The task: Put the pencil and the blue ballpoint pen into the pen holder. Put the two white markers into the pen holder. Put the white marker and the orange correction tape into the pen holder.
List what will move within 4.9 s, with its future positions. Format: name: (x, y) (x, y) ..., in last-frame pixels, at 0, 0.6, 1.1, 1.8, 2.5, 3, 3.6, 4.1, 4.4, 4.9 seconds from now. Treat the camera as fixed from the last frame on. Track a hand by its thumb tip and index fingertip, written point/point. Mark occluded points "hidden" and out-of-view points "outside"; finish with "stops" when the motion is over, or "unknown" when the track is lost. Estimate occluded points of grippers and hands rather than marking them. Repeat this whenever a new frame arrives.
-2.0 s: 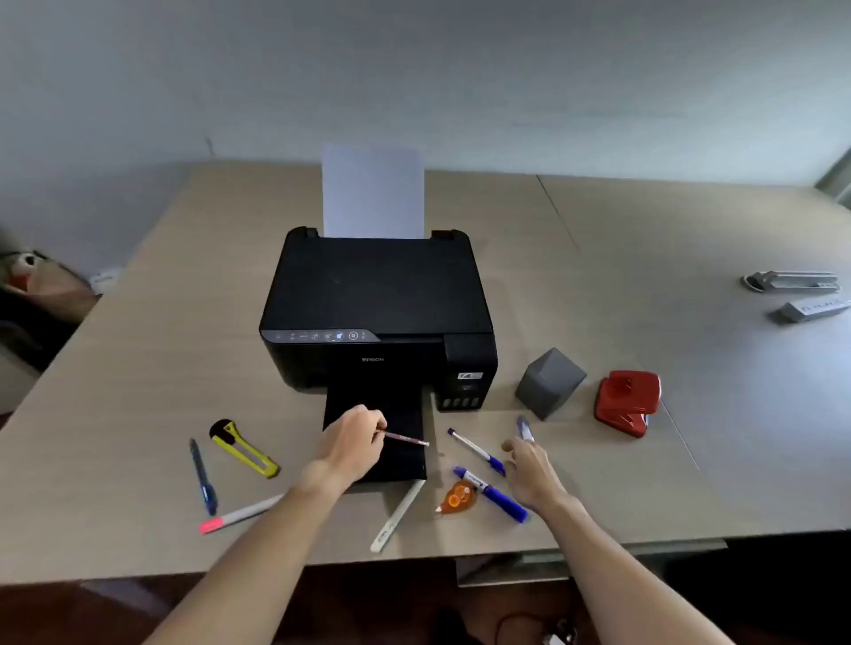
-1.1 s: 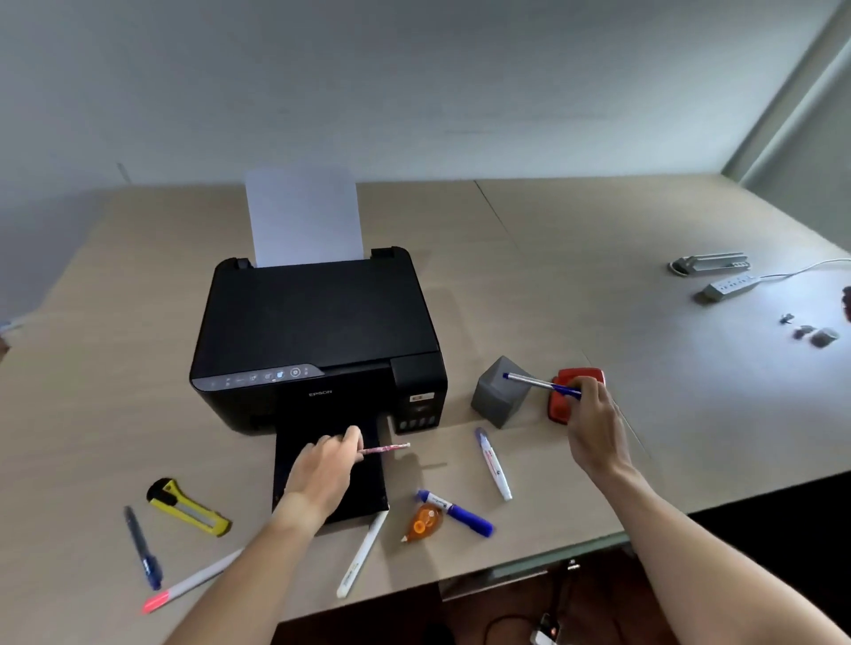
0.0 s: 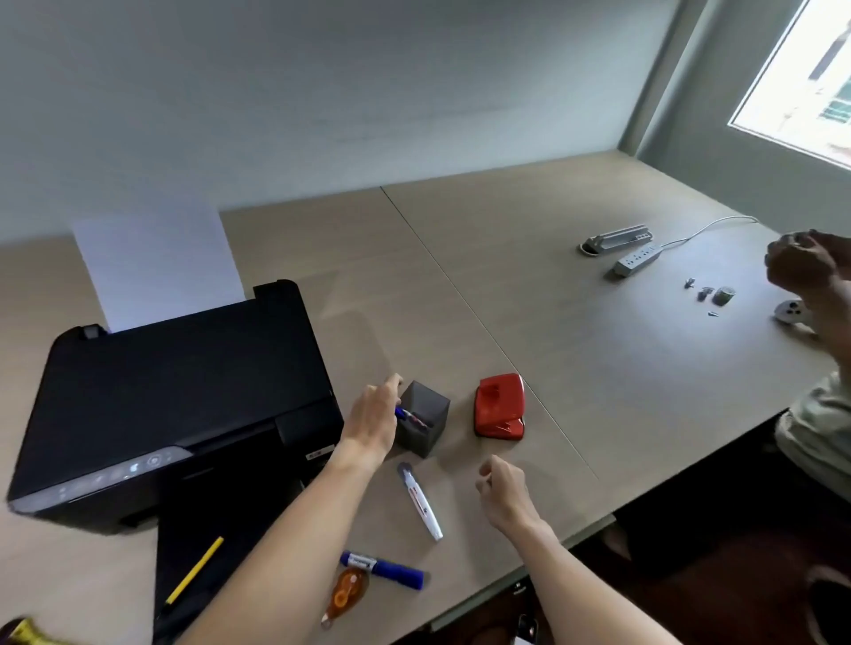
white marker with clear cap: (422, 503) (421, 504) (479, 413) (417, 392) stops
blue and white whiteboard marker: (382, 568) (381, 567) (388, 524) (398, 393) (428, 399) stops
white marker with yellow tip: outside outside outside outside outside (281, 639) (360, 562) (390, 399) (407, 411) (420, 425)
orange correction tape: (346, 593) (346, 593) (346, 593) (346, 593) (346, 593) (341, 582) (449, 445) (437, 417) stops
left hand: (385, 398)/(398, 383) (341, 568)/(346, 557) (343, 536)/(355, 519) (367, 389)/(380, 374) (324, 479)/(334, 482) outside (323, 581)/(319, 602) (369, 396)/(372, 404) (382, 395)/(389, 398) (285, 525)/(302, 522)
right hand: (485, 481)/(481, 480) (438, 528)/(446, 528) (514, 434)/(506, 432) (496, 406)/(483, 390) (410, 534)/(418, 532) (327, 603)/(344, 589) (433, 465)/(446, 444) (441, 418)/(439, 395) (469, 417)/(462, 403) (411, 485)/(402, 496)

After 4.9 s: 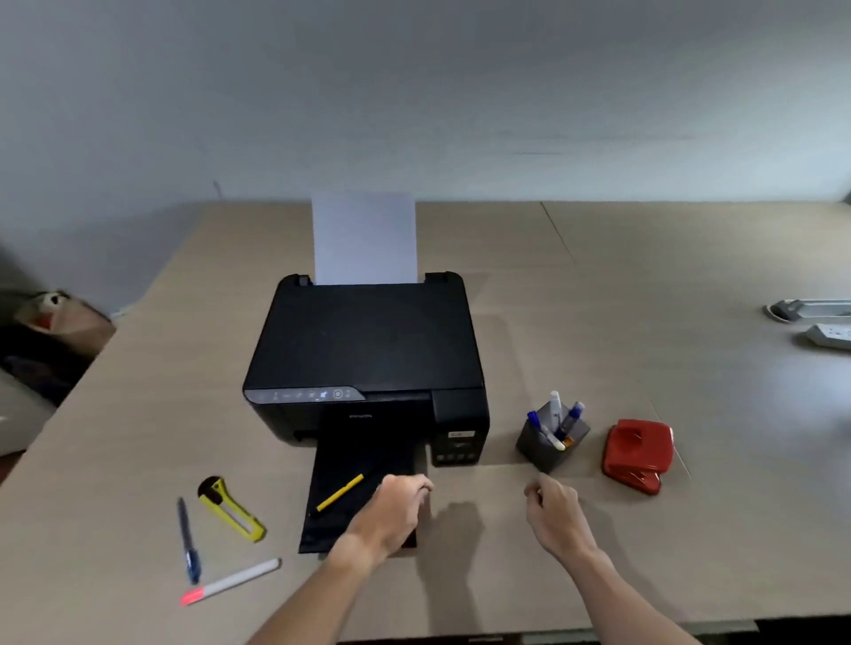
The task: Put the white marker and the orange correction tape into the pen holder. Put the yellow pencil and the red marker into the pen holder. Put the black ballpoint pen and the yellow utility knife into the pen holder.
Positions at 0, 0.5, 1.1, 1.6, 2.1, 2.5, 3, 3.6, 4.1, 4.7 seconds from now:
yellow pen with black cap: (343, 491) (343, 491) (391, 481) (590, 436) (587, 432) (581, 419) stops
white marker with red cap: (231, 581) (231, 581) (286, 604) (489, 491) (545, 415) (549, 431) stops
dark translucent ballpoint pen: (187, 540) (187, 540) (187, 540) (187, 540) (187, 540) (187, 540) (187, 540) (187, 540) (157, 550) (218, 497)
yellow utility knife: (231, 509) (231, 509) (231, 509) (231, 509) (231, 509) (231, 509) (231, 509) (231, 509) (218, 506) (269, 490)
left hand: (422, 485)/(434, 489) (226, 548)/(243, 548) (258, 610)/(252, 597) (480, 487)/(479, 490) (538, 381)/(536, 386) (546, 404)/(548, 394) (446, 475)/(447, 489) (207, 565)/(188, 555) (141, 588)/(130, 591) (201, 489)/(201, 486)
right hand: (535, 495)/(525, 502) (382, 501)/(372, 506) (397, 496)/(395, 494) (609, 458)/(594, 459) (628, 437)/(607, 406) (638, 445)/(636, 420) (591, 462)/(586, 459) (329, 502)/(329, 509) (243, 535)/(247, 513) (298, 479)/(299, 484)

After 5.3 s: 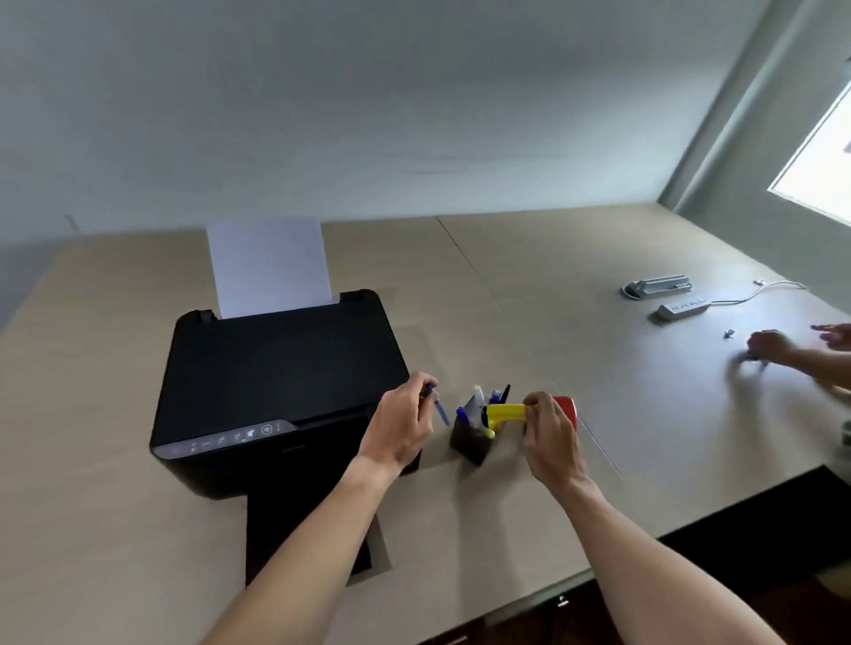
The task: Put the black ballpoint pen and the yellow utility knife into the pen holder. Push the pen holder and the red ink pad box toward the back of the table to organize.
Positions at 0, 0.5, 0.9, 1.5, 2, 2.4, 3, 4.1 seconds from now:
white marker with clear cap: (477, 402) (477, 402) (477, 402) (477, 402) (474, 385) (453, 352) (430, 325) (422, 318)
blue and white whiteboard marker: (495, 399) (495, 399) (495, 399) (495, 399) (490, 394) (460, 363) hidden hidden
yellow pen with black cap: (504, 396) (504, 396) (504, 396) (504, 396) (494, 404) (464, 370) (440, 343) (429, 336)
dark translucent ballpoint pen: (439, 407) (470, 393) (472, 394) (480, 402) hidden hidden hidden hidden
yellow utility knife: (507, 414) (489, 406) (491, 405) (487, 408) (485, 396) (458, 361) (434, 332) (423, 327)
gray square pen holder: (475, 435) (475, 435) (475, 435) (486, 435) (486, 421) (456, 389) (430, 361) (420, 352)
red hole punch: (561, 418) (561, 418) (561, 418) (561, 418) (561, 418) (561, 418) (525, 385) (472, 336)
left hand: (432, 392)/(435, 388) (471, 371)/(469, 371) (475, 396)/(477, 394) (477, 423)/(455, 398) (479, 425)/(469, 393) (448, 381)/(446, 355) (420, 347)/(423, 326) (412, 353)/(413, 315)
right hand: (530, 410)/(525, 409) (503, 388)/(503, 396) (487, 403)/(491, 397) (572, 423)/(570, 412) (563, 434)/(566, 412) (558, 449)/(559, 414) (524, 375)/(526, 356) (498, 334)/(481, 304)

